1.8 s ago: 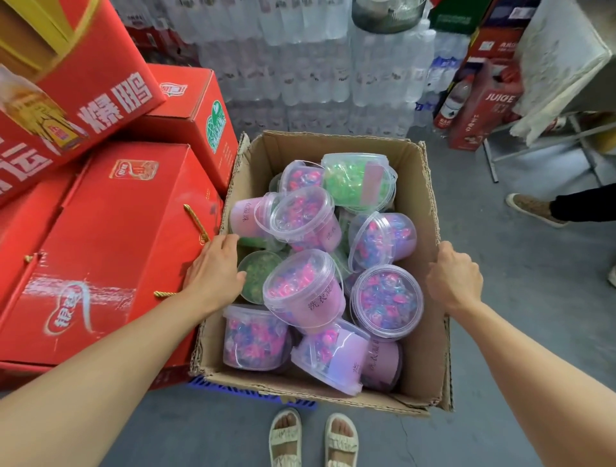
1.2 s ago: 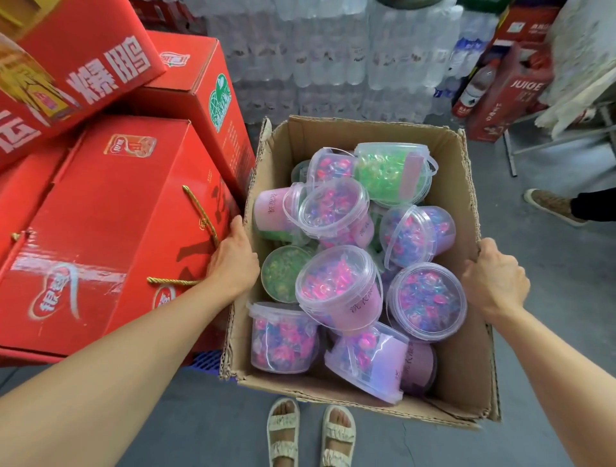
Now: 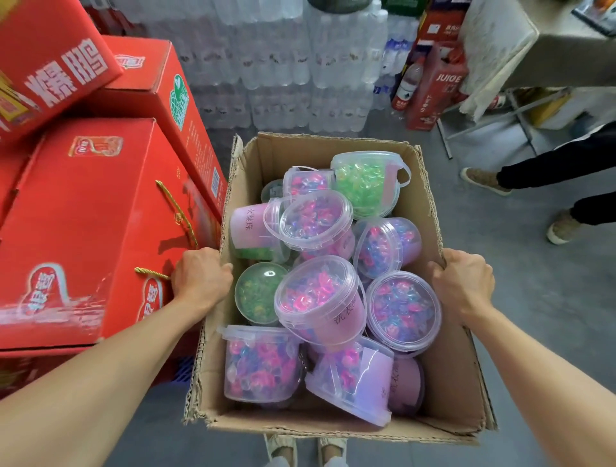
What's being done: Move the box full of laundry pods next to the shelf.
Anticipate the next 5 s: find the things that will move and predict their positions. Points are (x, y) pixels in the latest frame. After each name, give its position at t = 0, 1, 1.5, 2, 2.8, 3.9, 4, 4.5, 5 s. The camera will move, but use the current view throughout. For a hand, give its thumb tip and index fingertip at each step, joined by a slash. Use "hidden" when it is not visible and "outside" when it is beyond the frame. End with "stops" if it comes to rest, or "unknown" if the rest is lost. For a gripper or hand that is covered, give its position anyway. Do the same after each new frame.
open cardboard box of laundry pod tubs: (335, 289) outside hidden hidden hidden hidden hidden hidden hidden
left hand: (228, 262)/(220, 270) outside outside unknown
right hand: (434, 263)/(448, 276) outside outside outside unknown

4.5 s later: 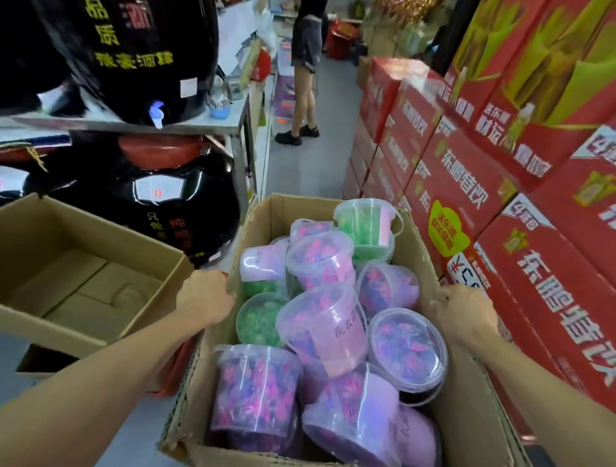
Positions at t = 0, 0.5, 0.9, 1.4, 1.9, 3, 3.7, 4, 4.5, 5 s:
open cardboard box of laundry pod tubs: (335, 337) (347, 237) (349, 196) (336, 163) (321, 130) (320, 97) (310, 86) (310, 90) (305, 111) (295, 138)
left hand: (230, 291)/(220, 293) (269, 211)/(263, 215) (279, 173)/(274, 177) (279, 144)/(273, 148) (274, 108)/(271, 110) (282, 85)/(277, 86) (278, 80)/(274, 82) (281, 86)/(278, 88) (280, 109)/(276, 111) (273, 137)/(270, 139)
right hand: (438, 300)/(442, 313) (416, 214)/(420, 220) (408, 168)/(410, 175) (390, 142)/(392, 147) (368, 115)/(368, 119) (349, 82)/(352, 86) (337, 78)/(339, 79) (335, 84)/(337, 84) (327, 107)/(329, 108) (315, 134)/(319, 134)

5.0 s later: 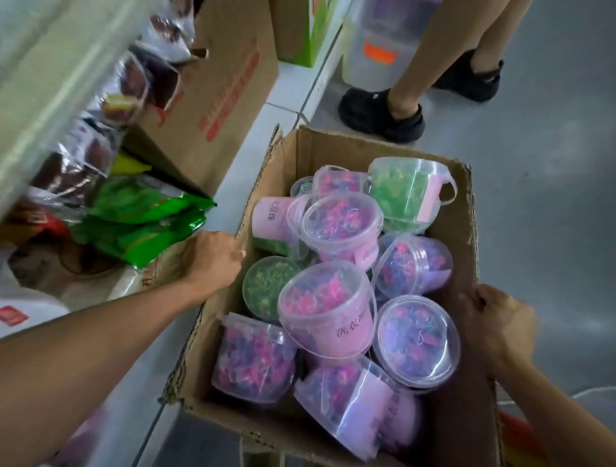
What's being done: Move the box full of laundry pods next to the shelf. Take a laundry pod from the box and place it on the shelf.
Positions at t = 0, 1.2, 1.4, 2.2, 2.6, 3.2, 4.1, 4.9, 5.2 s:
open cardboard box of laundry pod tubs: (345, 299) (322, 288) (324, 288) (319, 280) stops
tub of pink and blue pods with pink label: (326, 308) (326, 308) (326, 308) (315, 319) (317, 324) (284, 293) hidden hidden hidden
tub of pink and blue pods with pink label: (342, 229) (342, 229) (342, 229) (314, 255) (326, 259) (341, 159) hidden hidden hidden
left hand: (242, 248)/(227, 257) (241, 266)/(236, 265) (239, 274)/(237, 261) (286, 299)/(274, 299) (294, 300)/(282, 304) (173, 258)/(196, 259) unknown
right hand: (465, 293)/(481, 318) (401, 312)/(405, 313) (402, 321)/(406, 315) (319, 255)/(340, 253) (332, 259)/(347, 260) (372, 149)/(370, 177) unknown

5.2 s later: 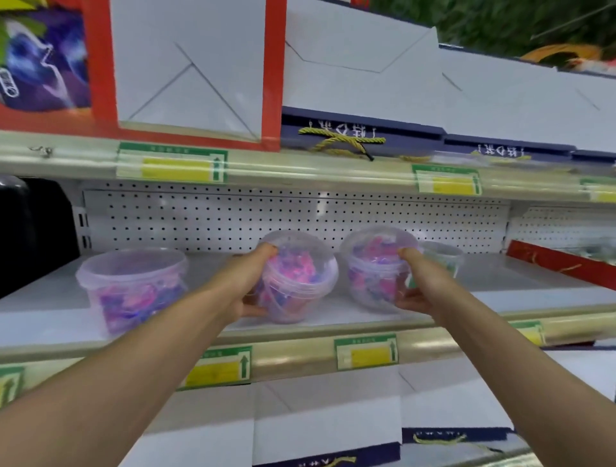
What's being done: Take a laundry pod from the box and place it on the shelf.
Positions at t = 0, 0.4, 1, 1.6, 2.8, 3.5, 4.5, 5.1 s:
tub of pink and blue pods with pink label: (379, 268) (363, 281) (355, 276) stops
left hand: (283, 248)/(283, 266) (283, 248)/(263, 268) (295, 285)/(274, 236) outside/(431, 458) outside outside outside outside
right hand: (396, 251)/(392, 270) (384, 247)/(392, 263) (362, 287)/(387, 242) outside outside outside outside outside

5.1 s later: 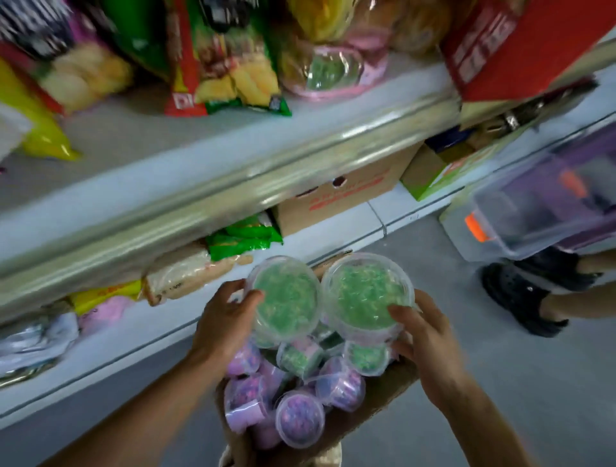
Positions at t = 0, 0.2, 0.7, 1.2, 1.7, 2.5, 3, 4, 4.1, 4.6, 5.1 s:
tub of green pods with pink label: (368, 297) (413, 260) hidden hidden hidden hidden hidden hidden hidden hidden hidden
tub of green pods with pink label: (282, 299) (256, 278) hidden hidden hidden hidden hidden hidden hidden hidden hidden
left hand: (265, 289)/(261, 284) (216, 256)/(212, 255) unknown
right hand: (385, 308)/(387, 293) (459, 286)/(457, 258) unknown

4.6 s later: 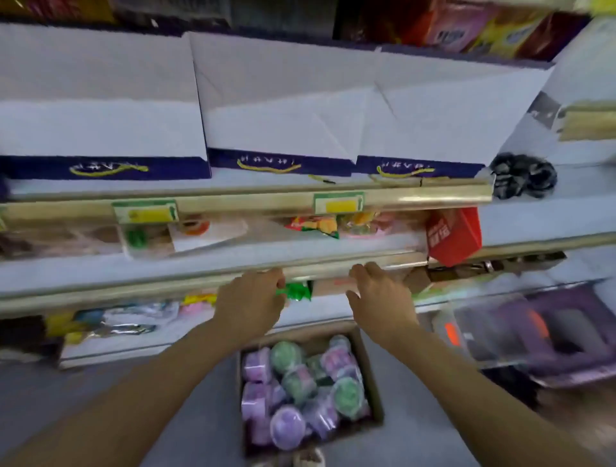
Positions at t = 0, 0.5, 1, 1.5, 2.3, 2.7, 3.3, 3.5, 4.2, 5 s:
tub of green pods with pink label: (299, 383) (299, 383) (299, 383) (302, 383) (264, 369) (256, 374) (266, 372) (265, 364) (261, 242) outside
tub of green pods with pink label: (347, 396) (347, 396) (347, 396) (345, 394) (305, 361) (288, 366) (300, 360) (306, 351) (377, 220) outside
left hand: (286, 286)/(286, 278) (282, 386)/(280, 380) (302, 397)/(293, 380) (302, 399)/(287, 371) (256, 389)/(258, 356) (249, 363)/(244, 370) (258, 365)/(252, 367) (260, 355)/(256, 358) (253, 219)/(237, 207) outside
right hand: (349, 285)/(350, 268) (355, 380)/(356, 367) (354, 404)/(367, 391) (352, 398)/(361, 397) (309, 363)/(318, 362) (295, 368)/(304, 364) (304, 362)/(316, 360) (313, 351)/(322, 351) (392, 226)/(394, 220) outside

